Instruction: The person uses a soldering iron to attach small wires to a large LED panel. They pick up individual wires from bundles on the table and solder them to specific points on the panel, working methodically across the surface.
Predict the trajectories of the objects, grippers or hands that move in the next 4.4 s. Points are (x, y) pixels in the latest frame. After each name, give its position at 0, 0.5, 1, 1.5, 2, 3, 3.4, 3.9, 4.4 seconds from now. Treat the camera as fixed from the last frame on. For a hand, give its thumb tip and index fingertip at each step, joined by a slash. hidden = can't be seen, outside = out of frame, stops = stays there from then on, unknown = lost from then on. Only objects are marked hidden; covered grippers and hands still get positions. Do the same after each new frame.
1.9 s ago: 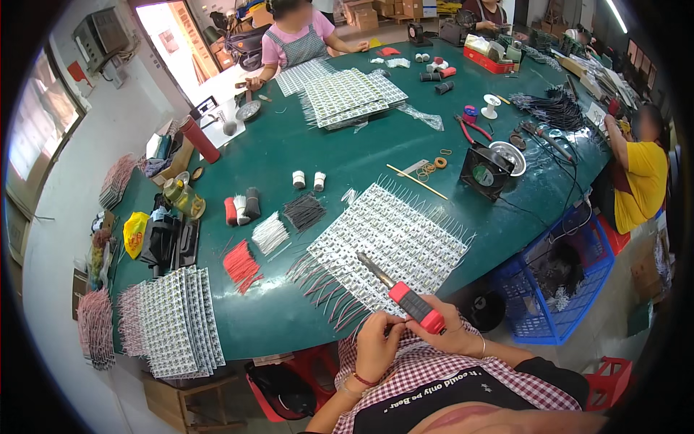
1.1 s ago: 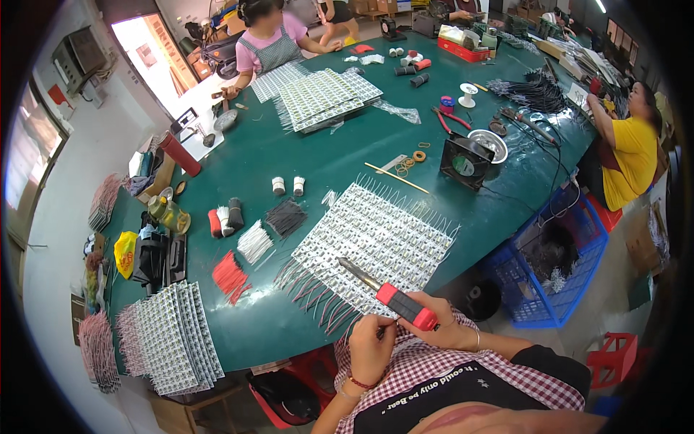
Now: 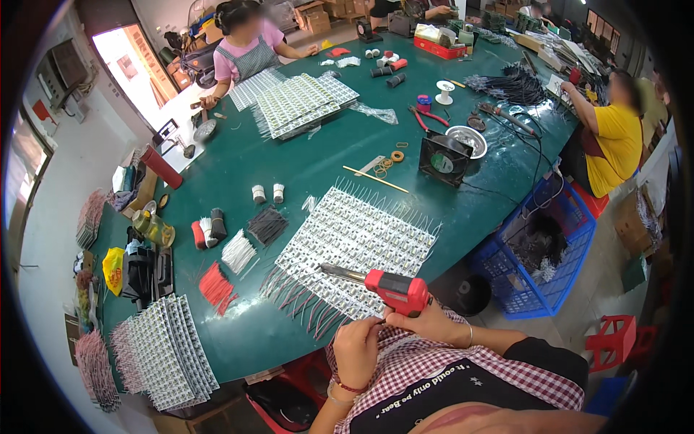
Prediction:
red and black soldering gun: (390, 289) (388, 290) (385, 298) (382, 303) (382, 307) (393, 303) (417, 289) (423, 274) (422, 295)
small bunch of thin black wires: (383, 321) (382, 323) (381, 324) (380, 326) (380, 325) (386, 322) (388, 321) (322, 298) (334, 285)
left hand: (378, 326)/(378, 321) (383, 329)/(383, 325) (381, 327)/(381, 322) (378, 329)/(378, 324) (379, 330)/(379, 324) (382, 331)/(381, 325) (380, 329)/(381, 326) (314, 304)/(317, 295) (325, 300)/(330, 287)
right hand: (386, 319)/(386, 309) (386, 323)/(385, 315) (386, 325)/(384, 303) (386, 331)/(384, 302) (392, 332)/(384, 301) (388, 328)/(389, 303) (398, 323)/(399, 317) (421, 297)/(413, 284) (416, 320)/(417, 322)

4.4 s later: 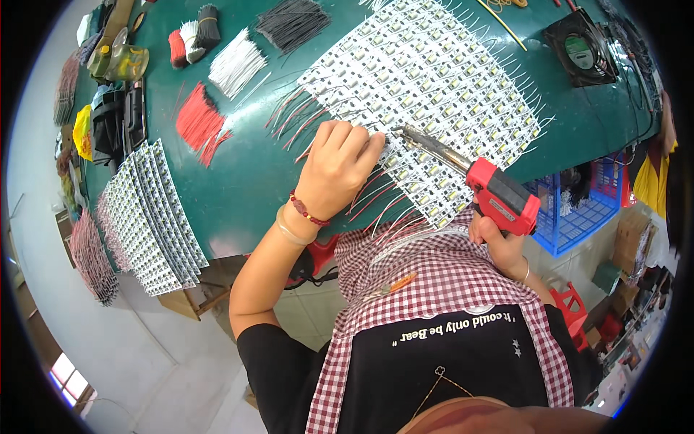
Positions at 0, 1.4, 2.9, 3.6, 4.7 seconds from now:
red and black soldering gun: (494, 192) (496, 211) (505, 213) (501, 220) (499, 219)
small bunch of thin black wires: (388, 136) (399, 149) hidden (410, 158) (407, 157)
left hand: (368, 154)/(382, 137) (381, 167)/(393, 149) (382, 163)/(392, 148) (392, 177)/(405, 159) (389, 174)/(402, 158)
right hand: (478, 222)/(474, 222) (480, 236)/(475, 240) (488, 242)/(475, 224) (480, 247)/(475, 245) (476, 247)/(474, 240)

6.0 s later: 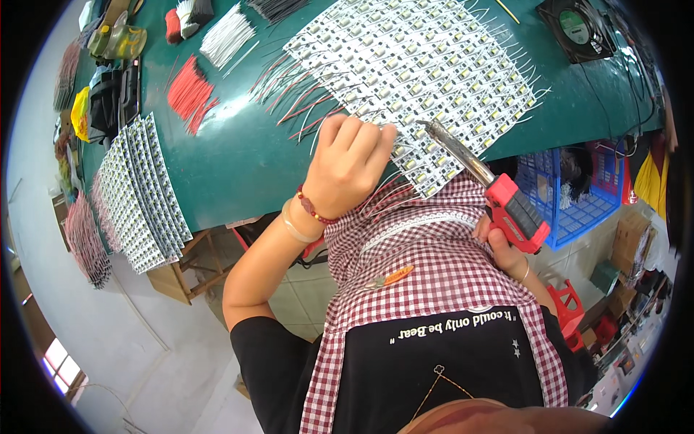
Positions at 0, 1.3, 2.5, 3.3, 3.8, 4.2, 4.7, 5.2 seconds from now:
red and black soldering gun: (510, 207) (510, 220) (505, 222) (485, 198) (502, 184) (529, 168) (538, 158) (534, 146)
left hand: (379, 149)/(391, 130) (394, 166)/(411, 146) (395, 157)/(409, 143) (393, 153)/(397, 148) (392, 150)/(395, 147) (394, 148)/(396, 146) (395, 152)/(396, 151) (390, 154)/(391, 150)
right hand: (486, 232)/(480, 232) (483, 245)/(483, 239) (481, 245)/(481, 238) (471, 224)/(479, 206) (488, 208)/(485, 199) (515, 190)/(505, 173) (528, 185)/(512, 163) (522, 171)/(507, 150)

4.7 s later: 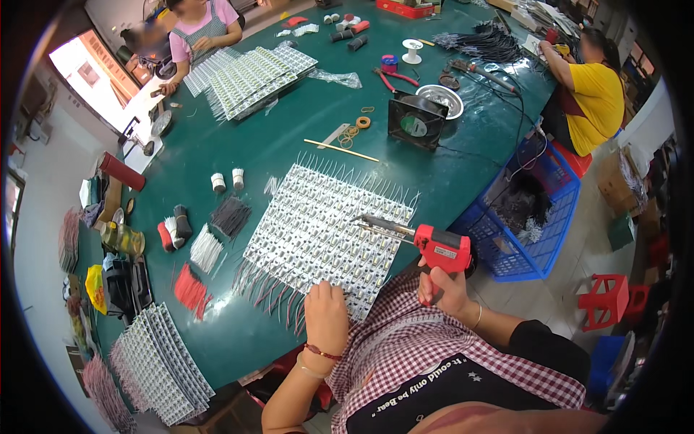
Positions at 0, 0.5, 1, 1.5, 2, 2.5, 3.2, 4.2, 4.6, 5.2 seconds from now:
red and black soldering gun: (436, 245) (426, 240) (431, 238) (403, 231) (399, 234) (398, 233) (398, 235) (416, 243) (449, 287) (454, 296)
left hand: (339, 300)/(339, 299) (336, 303)/(336, 300) (338, 297)/(338, 298) (331, 306)/(332, 305) (333, 307)/(338, 300) (334, 308)/(336, 300) (332, 315)/(337, 302) (331, 309)/(339, 297) (334, 309)/(342, 296) (336, 305)/(343, 295)
right hand: (436, 269)/(422, 262) (424, 264)/(410, 257) (430, 259)/(413, 254) (410, 247)/(389, 247) (406, 251)/(386, 251) (405, 252)/(386, 251) (405, 252)/(384, 251) (422, 264)/(401, 260) (447, 312)/(438, 308) (446, 326)/(445, 324)

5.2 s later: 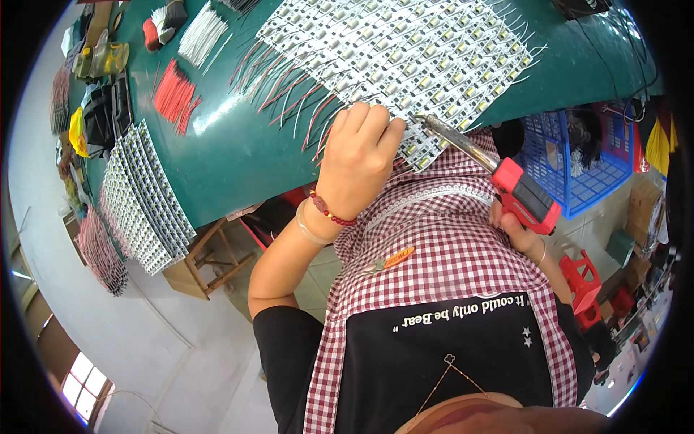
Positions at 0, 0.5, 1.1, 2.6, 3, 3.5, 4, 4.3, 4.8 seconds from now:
red and black soldering gun: (517, 190) (516, 191) (520, 191) (518, 203) (521, 202) (524, 213) (517, 213) (519, 211) (533, 201)
left hand: (384, 134)/(400, 124) (386, 132)/(400, 124) (383, 131)/(392, 123) (401, 150)/(407, 133) (394, 143)/(404, 134) (405, 153)/(418, 145) (409, 151)/(420, 142) (408, 151)/(418, 141) (354, 149)/(361, 145)
right hand: (494, 219)/(492, 214) (491, 219)/(492, 211) (494, 218)/(495, 217) (493, 227)/(493, 221) (495, 231)/(497, 226) (501, 236)/(502, 232) (495, 234)/(498, 230) (497, 235)/(499, 231) (512, 226)/(503, 220)

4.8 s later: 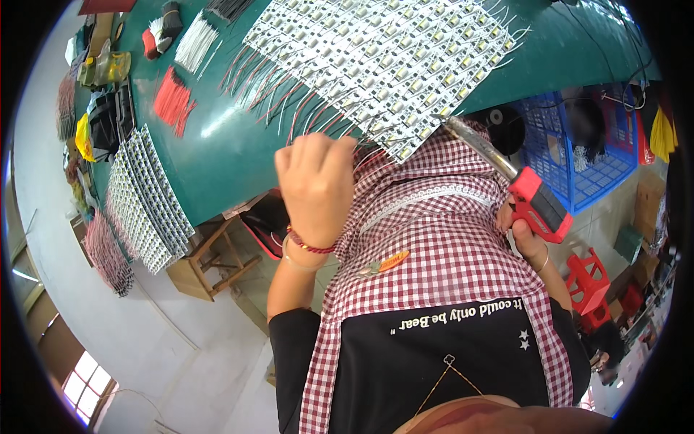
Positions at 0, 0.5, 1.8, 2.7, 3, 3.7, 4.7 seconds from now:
red and black soldering gun: (534, 200) (552, 174) (578, 73) (486, 33) (501, 52) (531, 40) (540, 35)
small bunch of thin black wires: (363, 143) (373, 135) (341, 8) (437, 89) hidden hidden hidden
left hand: (341, 149)/(348, 145) (366, 143)/(359, 143) (334, 17)/(354, 19) (440, 95)/(426, 87) (433, 126)/(431, 127) (280, 43)/(279, 47) (219, 53)/(210, 49)
right hand: (510, 226)/(502, 219) (537, 206)/(521, 172) (554, 105)/(536, 71) (454, 89)/(459, 80) (462, 114)/(469, 72) (485, 91)/(494, 53) (505, 83)/(505, 46)

